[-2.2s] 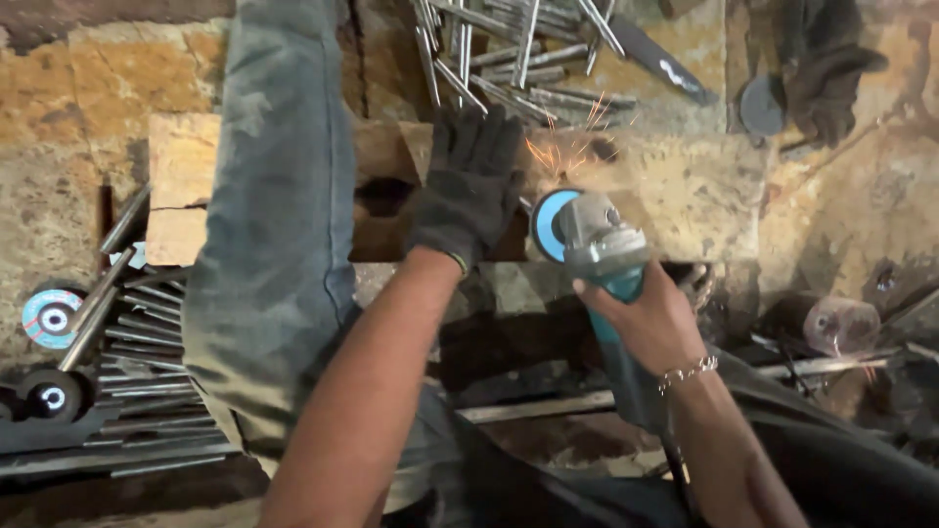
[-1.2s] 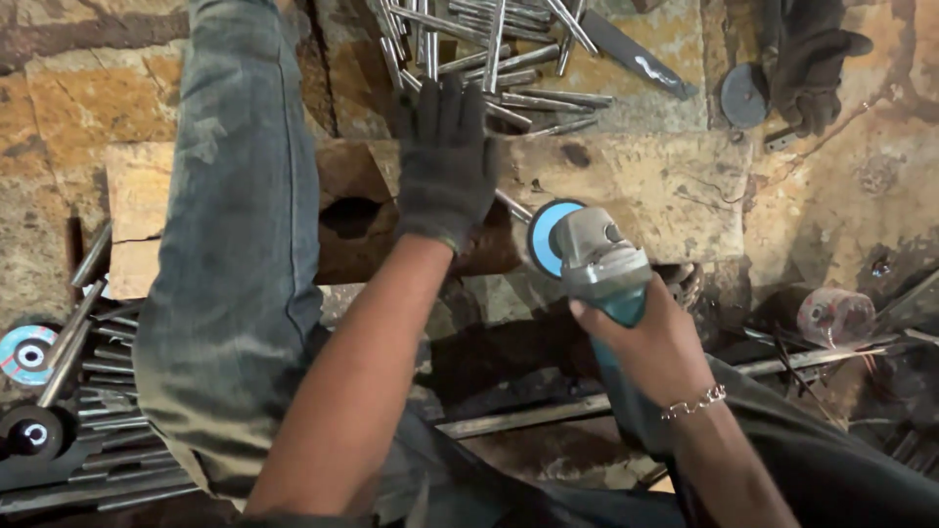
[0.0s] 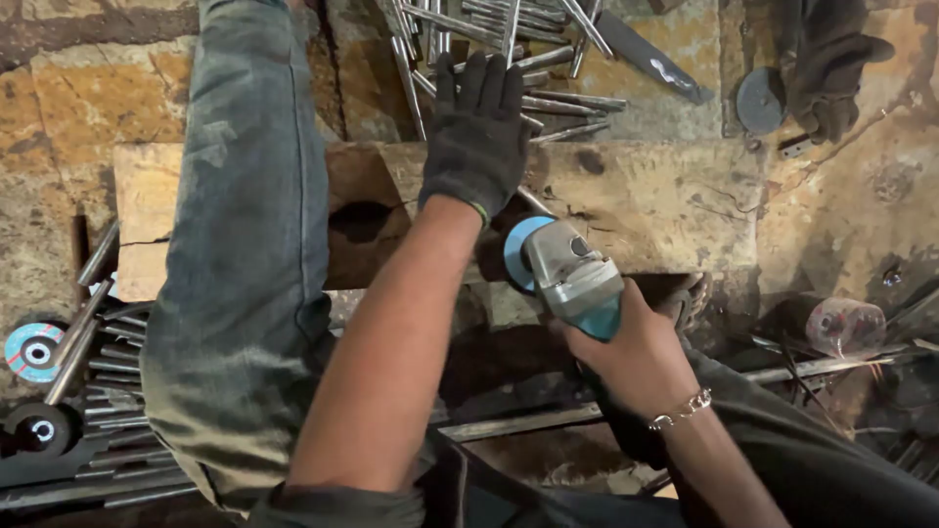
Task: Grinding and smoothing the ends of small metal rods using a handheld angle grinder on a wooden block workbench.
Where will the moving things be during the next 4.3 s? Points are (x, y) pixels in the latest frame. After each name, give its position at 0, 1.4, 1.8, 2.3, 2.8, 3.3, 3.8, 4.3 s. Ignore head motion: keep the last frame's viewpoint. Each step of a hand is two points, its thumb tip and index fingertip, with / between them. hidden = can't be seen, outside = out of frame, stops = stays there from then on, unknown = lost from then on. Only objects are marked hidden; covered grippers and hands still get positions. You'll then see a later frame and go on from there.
teal angle grinder with blue disc: (590, 308) (583, 301) (606, 294) (592, 277) (587, 289) (620, 309) (604, 283) (592, 293)
short steel rod: (528, 198) (522, 196) (506, 203) (500, 202) (513, 191) (512, 207) (501, 210) (513, 192)
left hand: (527, 127)/(511, 67) (522, 133)/(510, 72) (496, 163)/(485, 99) (495, 179)/(487, 118) (515, 141)/(500, 81) (502, 169)/(495, 107) (489, 196)/(490, 133) (510, 139)/(503, 72)
right hand: (560, 325)/(607, 290) (550, 322)/(600, 277) (570, 302)/(618, 265) (556, 284)/(598, 256) (551, 310)/(610, 269) (584, 318)/(614, 285) (570, 287)/(611, 265) (560, 306)/(612, 264)

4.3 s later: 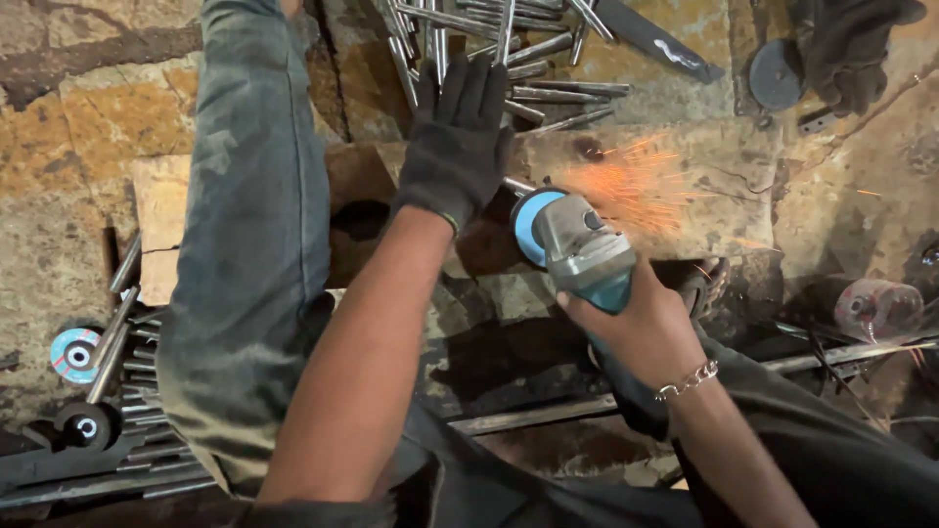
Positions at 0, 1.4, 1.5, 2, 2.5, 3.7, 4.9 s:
teal angle grinder with blue disc: (599, 285) (610, 287) (611, 287) (626, 311) (627, 294) (671, 300) (620, 294)
short steel rod: (515, 185) (522, 204) (528, 200) (544, 199) (523, 219) (548, 194) (523, 188)
left hand: (509, 131)/(496, 63) (515, 167)/(512, 103) (523, 159)/(522, 94) (537, 139)/(557, 75) (504, 194)/(511, 120) (519, 142)/(541, 114) (517, 137)/(519, 70)
right hand: (564, 299)/(619, 254) (576, 297)/(627, 275) (576, 301)/(625, 268) (594, 327)/(637, 296) (589, 299)/(632, 266) (630, 307)/(676, 277) (589, 300)/(620, 275)

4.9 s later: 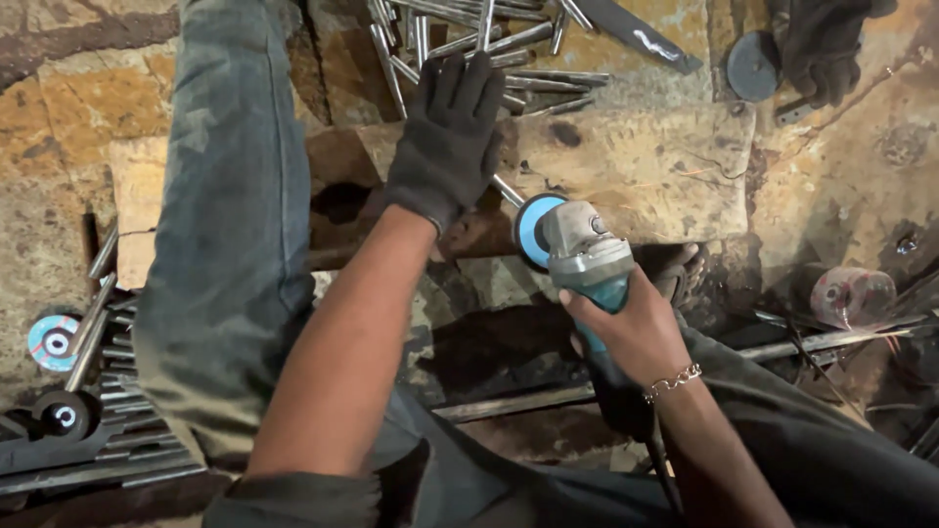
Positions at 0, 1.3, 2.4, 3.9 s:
teal angle grinder with blue disc: (599, 290) (607, 295) (613, 308) (587, 279)
short steel rod: (503, 188) (498, 202) (536, 176) (512, 181)
left hand: (496, 138)/(496, 73) (483, 172)/(488, 111) (557, 97)/(564, 32) (526, 107)/(534, 54)
right hand: (568, 296)/(600, 272) (573, 297)/(607, 267) (581, 319)/(627, 292) (562, 292)/(601, 249)

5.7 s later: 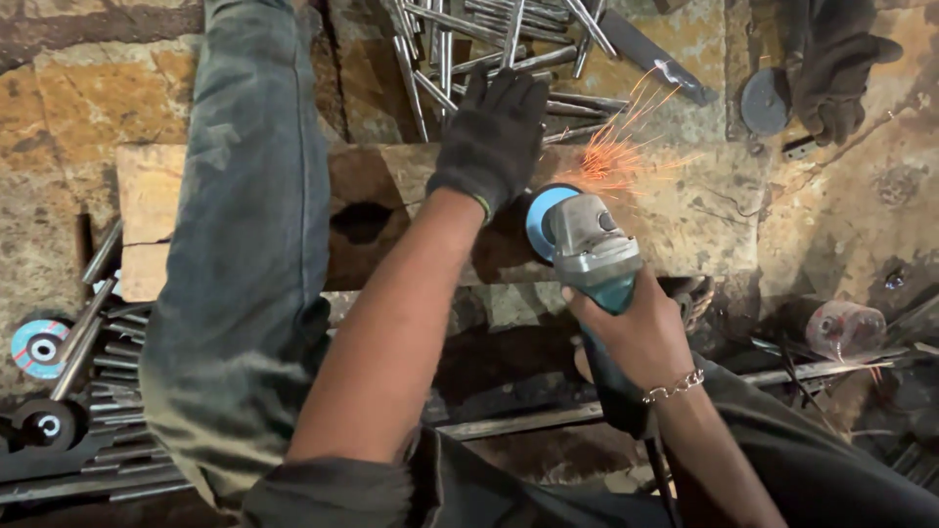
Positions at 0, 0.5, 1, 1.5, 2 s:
teal angle grinder with blue disc: (603, 287) (619, 309) (607, 296) (606, 305) (667, 350)
short steel rod: (528, 191) (532, 201) (521, 215) (537, 198) (552, 218)
left hand: (538, 127)/(539, 82) (532, 146)/(538, 92) (515, 182)/(535, 114) (569, 134)/(591, 62) (552, 143)/(564, 100)
right hand: (569, 296)/(618, 272) (584, 317)/(628, 291) (576, 301)/(605, 273) (577, 317)/(617, 280) (669, 340)/(651, 335)

